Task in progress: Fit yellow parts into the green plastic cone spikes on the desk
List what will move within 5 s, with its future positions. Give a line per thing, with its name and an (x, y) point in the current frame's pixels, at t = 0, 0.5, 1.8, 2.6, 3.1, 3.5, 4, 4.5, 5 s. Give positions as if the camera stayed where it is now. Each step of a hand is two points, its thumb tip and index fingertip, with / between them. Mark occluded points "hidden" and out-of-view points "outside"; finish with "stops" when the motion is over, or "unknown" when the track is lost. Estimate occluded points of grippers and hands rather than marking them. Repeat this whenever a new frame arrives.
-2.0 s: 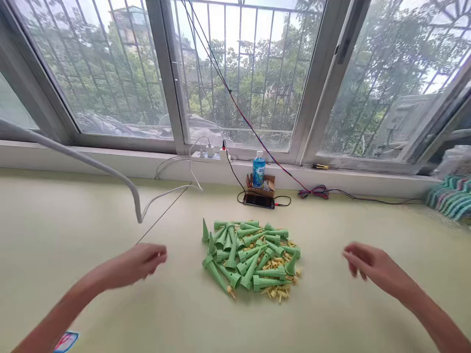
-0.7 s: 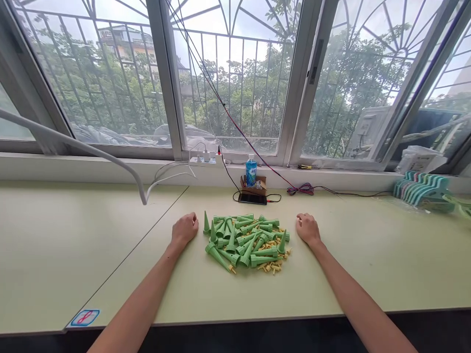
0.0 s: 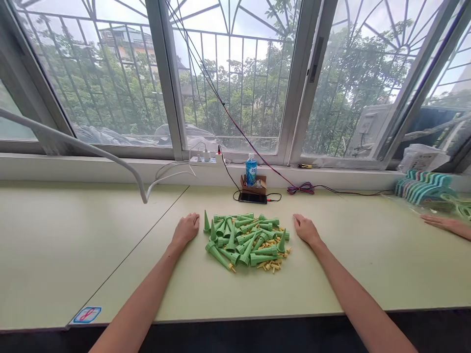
green plastic cone spike: (283, 241) (283, 241) (283, 241) (284, 236) (279, 217) (275, 225) (258, 228) (246, 216) (249, 217)
left hand: (198, 219)/(201, 220) (197, 219)/(201, 219) (196, 217)/(199, 215) (198, 218)/(202, 218) (212, 207)/(215, 203) (253, 223)/(257, 221) (258, 233)/(262, 227) (248, 220)/(249, 216) (250, 222)/(251, 218)
right hand: (295, 220)/(291, 217) (296, 220)/(291, 220) (287, 214)/(280, 222) (275, 223)/(283, 238) (271, 207)/(268, 219) (269, 215)/(264, 224) (264, 219)/(260, 221) (262, 235)/(270, 241) (267, 245)/(274, 248)

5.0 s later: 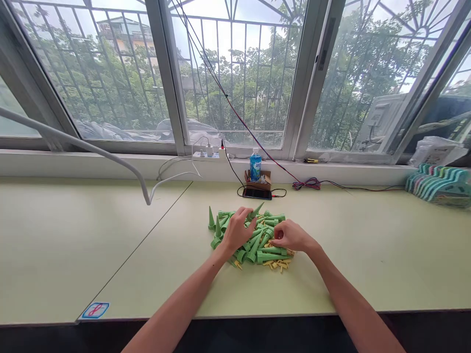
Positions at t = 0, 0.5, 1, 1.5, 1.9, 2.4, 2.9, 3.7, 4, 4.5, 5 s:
green plastic cone spike: (255, 213) (255, 212) (252, 206) (256, 210) (257, 210) (258, 245) (261, 242) (254, 241) (249, 235) (246, 228) (255, 231)
small yellow plastic part: hidden hidden (239, 273) (258, 254) (265, 247) (268, 261) (266, 247) (266, 241) (267, 244) (257, 243) (262, 238)
green plastic cone spike: (226, 252) (226, 252) (226, 252) (226, 252) (226, 252) (226, 252) (214, 256) (216, 243) stops
green plastic cone spike: (269, 257) (269, 257) (278, 249) hidden hidden hidden hidden hidden hidden hidden hidden
left hand: (255, 218)/(256, 213) (256, 218)/(257, 212) (255, 214)/(254, 212) (259, 218)/(257, 218) (259, 219)/(258, 219) (261, 253)/(256, 259) (261, 252)/(257, 255) (253, 249)/(255, 250) (250, 244)/(253, 243) (247, 236)/(248, 242) (257, 237)/(254, 245)
right hand: (273, 241)/(280, 244) (273, 234)/(282, 240) (237, 271)/(246, 272) (257, 251)/(265, 253) (265, 245)/(270, 248) (269, 259)/(271, 265) (267, 248)/(267, 251) (270, 242)/(268, 243) (271, 246)/(267, 247) (261, 246)/(260, 249) (262, 246)/(261, 251)

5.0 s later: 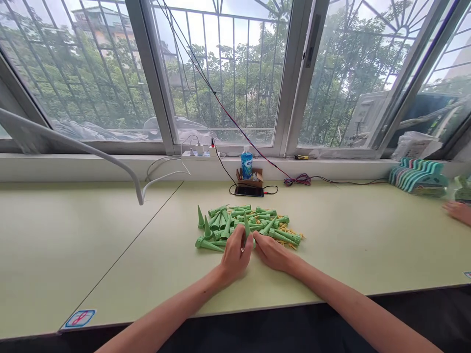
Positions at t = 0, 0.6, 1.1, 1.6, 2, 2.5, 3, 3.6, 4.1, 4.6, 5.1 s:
green plastic cone spike: (247, 229) (246, 227) (252, 228) (251, 230) (252, 231) (252, 231) (252, 231) (255, 228) stops
small yellow plastic part: (254, 237) (260, 231) (262, 229) (261, 231) (259, 233) (257, 233) (258, 233) (261, 233) stops
left hand: (249, 236)/(246, 243) (251, 230)/(248, 237) (255, 229)/(257, 232) (256, 229)/(260, 232) (258, 231)/(262, 235) (258, 232)/(262, 235) stops
right hand: (254, 244)/(253, 249) (264, 232)/(262, 235) (265, 231)/(261, 231) (266, 232)/(262, 235) (265, 234)/(261, 236) (263, 236)/(259, 234) (264, 234)/(261, 234) (265, 233)/(263, 237) (265, 231)/(263, 235) (266, 233)/(265, 234) (267, 232)/(268, 238)

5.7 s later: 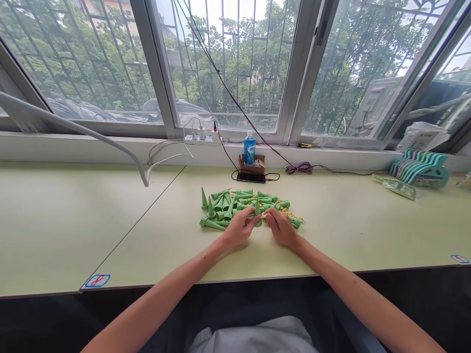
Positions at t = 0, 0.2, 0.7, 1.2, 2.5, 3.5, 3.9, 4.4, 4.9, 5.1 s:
green plastic cone spike: (258, 212) (257, 212) (259, 216) (258, 217) (262, 222) (261, 224) (263, 219) stops
left hand: (262, 216)/(256, 221) (262, 216)/(256, 221) (262, 221)/(254, 225) (259, 221)/(262, 222) (262, 217)/(261, 210) (261, 225)/(263, 216) (259, 224)/(266, 218) (258, 216)/(256, 217) (259, 213)/(258, 232) (263, 218)/(255, 229)

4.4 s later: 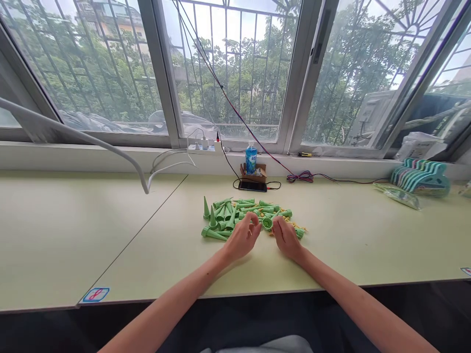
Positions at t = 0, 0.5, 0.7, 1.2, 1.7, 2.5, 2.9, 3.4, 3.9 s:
green plastic cone spike: (267, 224) (266, 229) (265, 226) (263, 225) (268, 221) (266, 228) (266, 235) (265, 232) (266, 229)
left hand: (261, 225)/(259, 227) (262, 223)/(262, 242) (266, 227)/(258, 239) (267, 235)/(267, 229) (263, 225)/(261, 218) (263, 223)/(262, 220) (267, 232)/(263, 218) stops

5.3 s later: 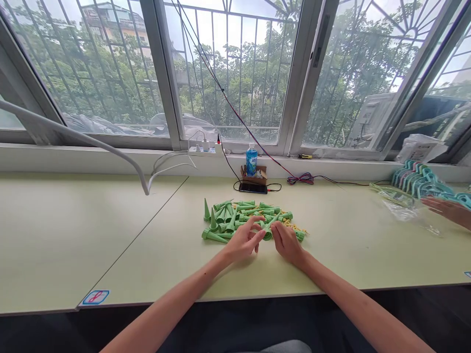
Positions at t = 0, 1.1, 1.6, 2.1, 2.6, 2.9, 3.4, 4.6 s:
green plastic cone spike: (266, 232) (267, 222) (263, 232) (263, 231) (263, 234) (263, 236) (265, 238) (263, 228)
left hand: (266, 231)/(267, 222) (261, 224)/(259, 217) (262, 220)/(265, 225) (264, 226)/(261, 220) (267, 238)/(261, 219) (268, 242)/(265, 221) (267, 236)/(264, 220) (263, 236)/(264, 220)

